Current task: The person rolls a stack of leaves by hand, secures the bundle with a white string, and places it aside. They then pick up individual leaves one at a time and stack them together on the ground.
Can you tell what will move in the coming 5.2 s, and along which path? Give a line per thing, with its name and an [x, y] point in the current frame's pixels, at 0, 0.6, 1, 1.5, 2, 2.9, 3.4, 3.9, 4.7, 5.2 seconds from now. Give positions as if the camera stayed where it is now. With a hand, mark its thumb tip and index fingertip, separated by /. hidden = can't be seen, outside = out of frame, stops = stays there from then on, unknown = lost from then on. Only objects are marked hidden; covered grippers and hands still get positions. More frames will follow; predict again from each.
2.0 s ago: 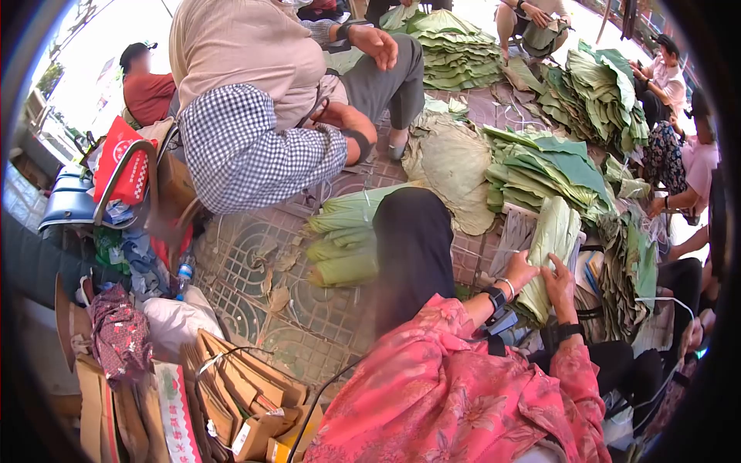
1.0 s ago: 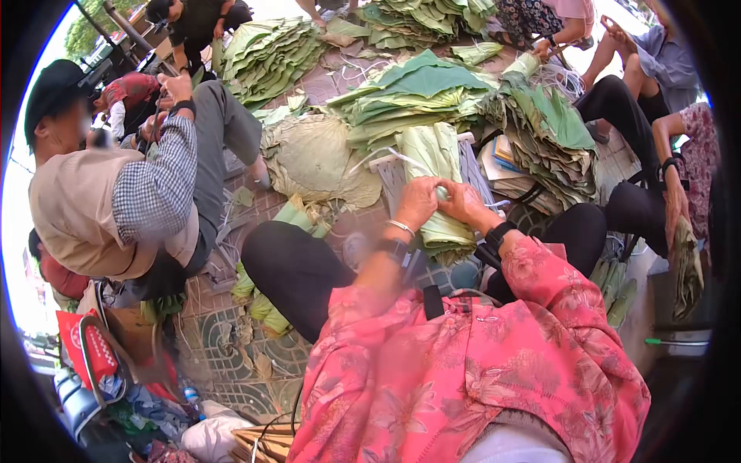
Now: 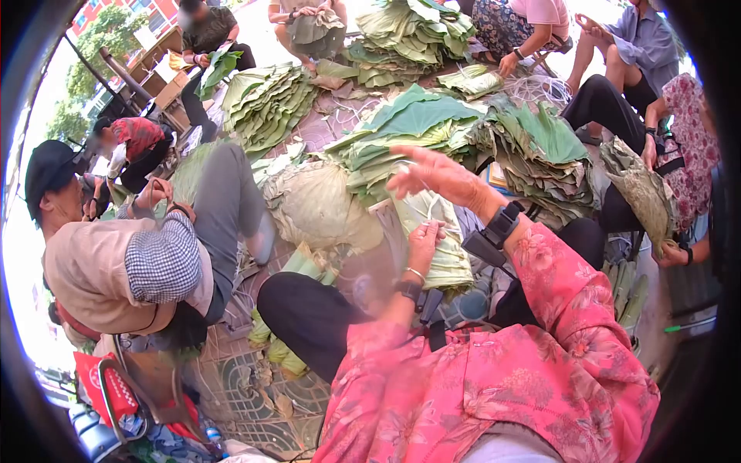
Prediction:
white string: [434, 222] [443, 225] [447, 231] [421, 229] [424, 230] [458, 178] [433, 226] [443, 223] [432, 202] [429, 206]
left hand: [435, 222]/[444, 224] [425, 218]/[437, 217] [424, 222]/[434, 222] [408, 223]/[421, 231] [411, 223]/[425, 230] [411, 223]/[427, 231] [413, 224]/[430, 230] [417, 225]/[415, 232] [440, 227]/[441, 226] [442, 225]/[442, 221]
right hand: [410, 168]/[392, 155] [457, 236]/[463, 234] [459, 234]/[468, 233] [438, 234]/[432, 225] [512, 125]/[512, 115] [521, 119]/[525, 118] [440, 217]/[445, 228] [465, 210]/[470, 214] [443, 218]/[444, 215] [450, 223]/[458, 222]

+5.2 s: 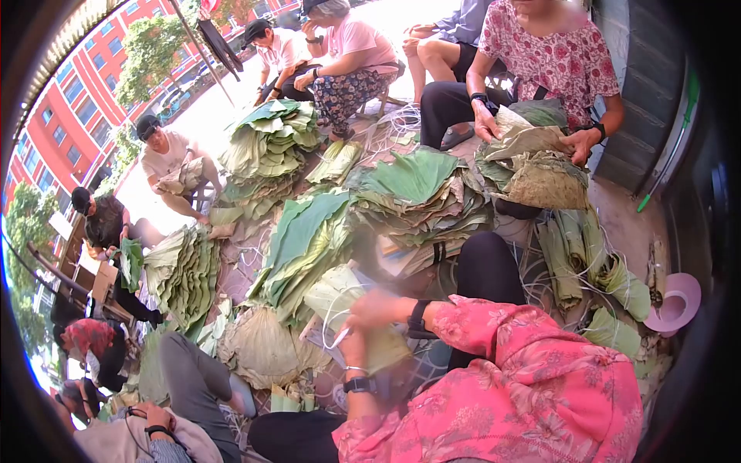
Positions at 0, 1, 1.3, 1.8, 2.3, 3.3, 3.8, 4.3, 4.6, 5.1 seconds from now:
rolled leaf bundle: [354, 313] [354, 313] [354, 313] [354, 313] [354, 313] [354, 313] [354, 313] [362, 320] [339, 306] [446, 196]
white string: [336, 316] [353, 325] [355, 324] [359, 320] [357, 318] [367, 319] [371, 325] [375, 318] [353, 316] [468, 253]
left hand: [359, 321]/[358, 317] [361, 325]/[361, 321] [360, 327]/[359, 322] [363, 323]/[359, 320] [359, 322]/[356, 319] [349, 321]/[357, 325] [352, 337]/[352, 344] [361, 337]/[354, 334] [338, 334]/[345, 322] [360, 330]/[366, 311]
right hand: [356, 323]/[365, 316] [365, 327]/[368, 319] [366, 331]/[371, 329] [366, 323]/[365, 320] [365, 322]/[364, 322] [373, 307]/[371, 305] [390, 296]/[391, 295] [377, 320]/[385, 298] [391, 341]/[388, 312] [491, 283]/[498, 249]

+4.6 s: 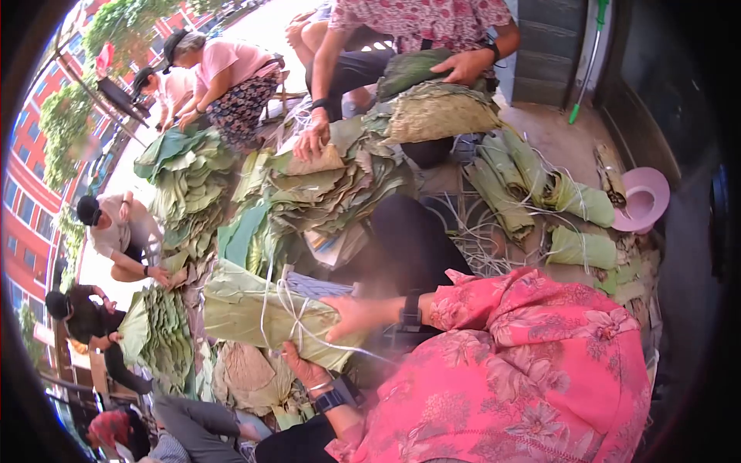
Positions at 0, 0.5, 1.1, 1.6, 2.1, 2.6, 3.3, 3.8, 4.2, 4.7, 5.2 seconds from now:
rolled leaf bundle: [281, 314] [333, 174] [498, 191] [482, 198] [463, 216] [463, 216] [463, 216] [463, 216] [463, 216] hidden hidden
white string: [296, 319] [369, 224] [504, 201] [492, 205] [469, 221] [469, 221] [469, 221] [469, 221] hidden hidden hidden
white string: hidden hidden hidden hidden hidden hidden hidden hidden [487, 226] [286, 215] [291, 327]
left hand: [286, 341]/[291, 327] [300, 332]/[302, 311] [310, 330]/[314, 314] [310, 331]/[314, 317] [319, 328]/[320, 318] [330, 326]/[327, 319] [330, 329]/[327, 323] [330, 330]/[328, 323] [330, 331]/[328, 324] [322, 324]/[319, 311] [276, 364]/[280, 357]
right hand: [329, 333]/[321, 305] [389, 249]/[390, 211] [502, 215]/[500, 211] [494, 220]/[486, 219] [470, 283]/[474, 281] [480, 273]/[479, 273] [500, 230]/[509, 232] [487, 241]/[494, 233] [486, 218]/[481, 225] [307, 285]/[307, 283] [314, 279]/[317, 279]

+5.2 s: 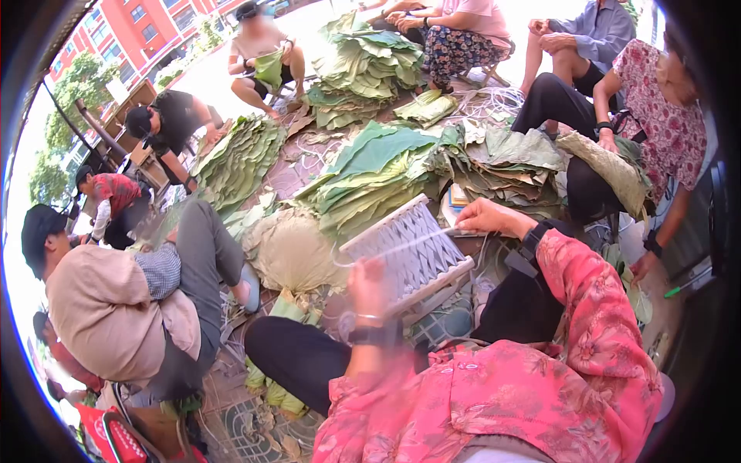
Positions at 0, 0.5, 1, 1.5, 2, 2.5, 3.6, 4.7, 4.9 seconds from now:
white string: [403, 245] [407, 256] [412, 250] [417, 258] [409, 261] [409, 261] hidden hidden hidden
large green lotus leaf: [380, 148] [380, 148] [380, 148] [380, 148] [388, 153] [355, 144] [391, 244] stops
left hand: [358, 262]/[366, 260] [344, 285]/[349, 283] [345, 274]/[326, 280] [417, 272]/[398, 257] [413, 270]/[397, 255] [412, 270]/[397, 257] [350, 297]/[341, 297] [425, 281]/[415, 263] [426, 280]/[415, 262]
right hand: [459, 227]/[458, 229] [468, 226]/[470, 220] [469, 236]/[469, 227] [417, 187]/[413, 174] [386, 169]/[374, 162] [361, 111]/[367, 111] [437, 303]/[425, 297] [496, 163]/[494, 161] [494, 153]/[494, 150]

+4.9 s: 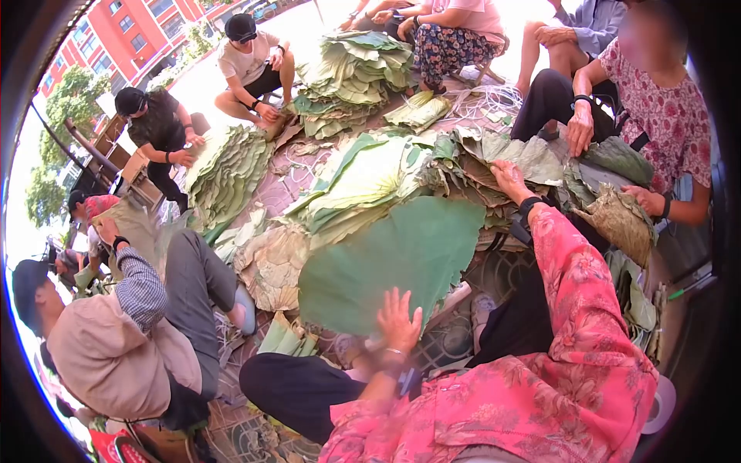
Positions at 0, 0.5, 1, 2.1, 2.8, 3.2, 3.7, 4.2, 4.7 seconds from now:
dried gray-green lotus leaf: [521, 157] [513, 160] [416, 163] [389, 265] [399, 261] stops
green and brown lotus leaf: hidden hidden hidden [500, 166] [500, 166] [501, 161] [462, 108] [390, 260] [393, 262]
right hand: [492, 168]/[492, 164] [480, 165]/[485, 165] [418, 239]/[407, 230] [418, 314]/[410, 302] [447, 203]/[447, 186] [486, 180]/[486, 173] [484, 143]/[482, 136] [424, 313]/[411, 305] [467, 239]/[478, 223]

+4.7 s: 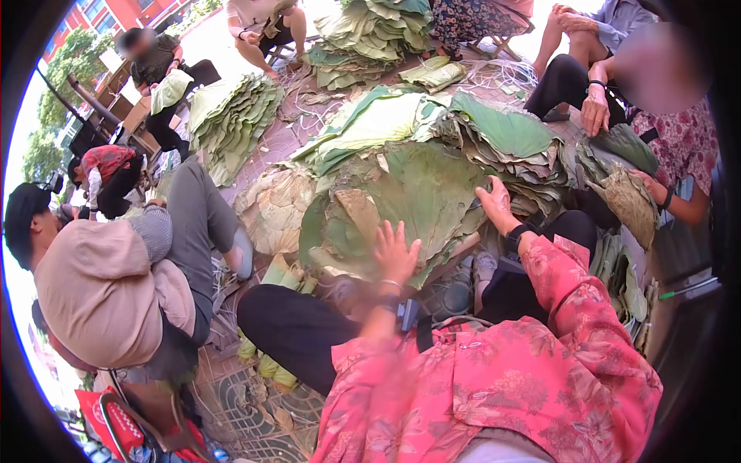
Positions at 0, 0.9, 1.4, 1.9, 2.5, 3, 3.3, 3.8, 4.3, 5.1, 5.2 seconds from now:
large green lotus leaf: [315, 229] [323, 227] [323, 230] [325, 229] [325, 228] [327, 229] [324, 230] [322, 231] [321, 230] [322, 245] [321, 246]
green and brown lotus leaf: [405, 203] [415, 202] [411, 197] [414, 196] [413, 195] [413, 195] [403, 194] [401, 194] [381, 197] [369, 211] [368, 211]
left hand: [418, 244]/[400, 223] [436, 231]/[424, 211] [431, 223]/[419, 205] [443, 202]/[437, 208] [437, 199]/[431, 194] [447, 204]/[444, 187] [438, 204]/[433, 196] [414, 189]/[429, 184] [388, 212]/[405, 204] [392, 223]/[397, 216] [390, 220]/[389, 213]
right hand: [479, 189]/[490, 176] [466, 186]/[458, 183] [463, 185]/[450, 183] [471, 190]/[456, 188] [475, 192]/[459, 189] [474, 181]/[458, 176] [461, 175]/[442, 178] [464, 173]/[438, 180] [417, 224]/[420, 193] [406, 248]/[403, 216] [406, 248]/[402, 218]

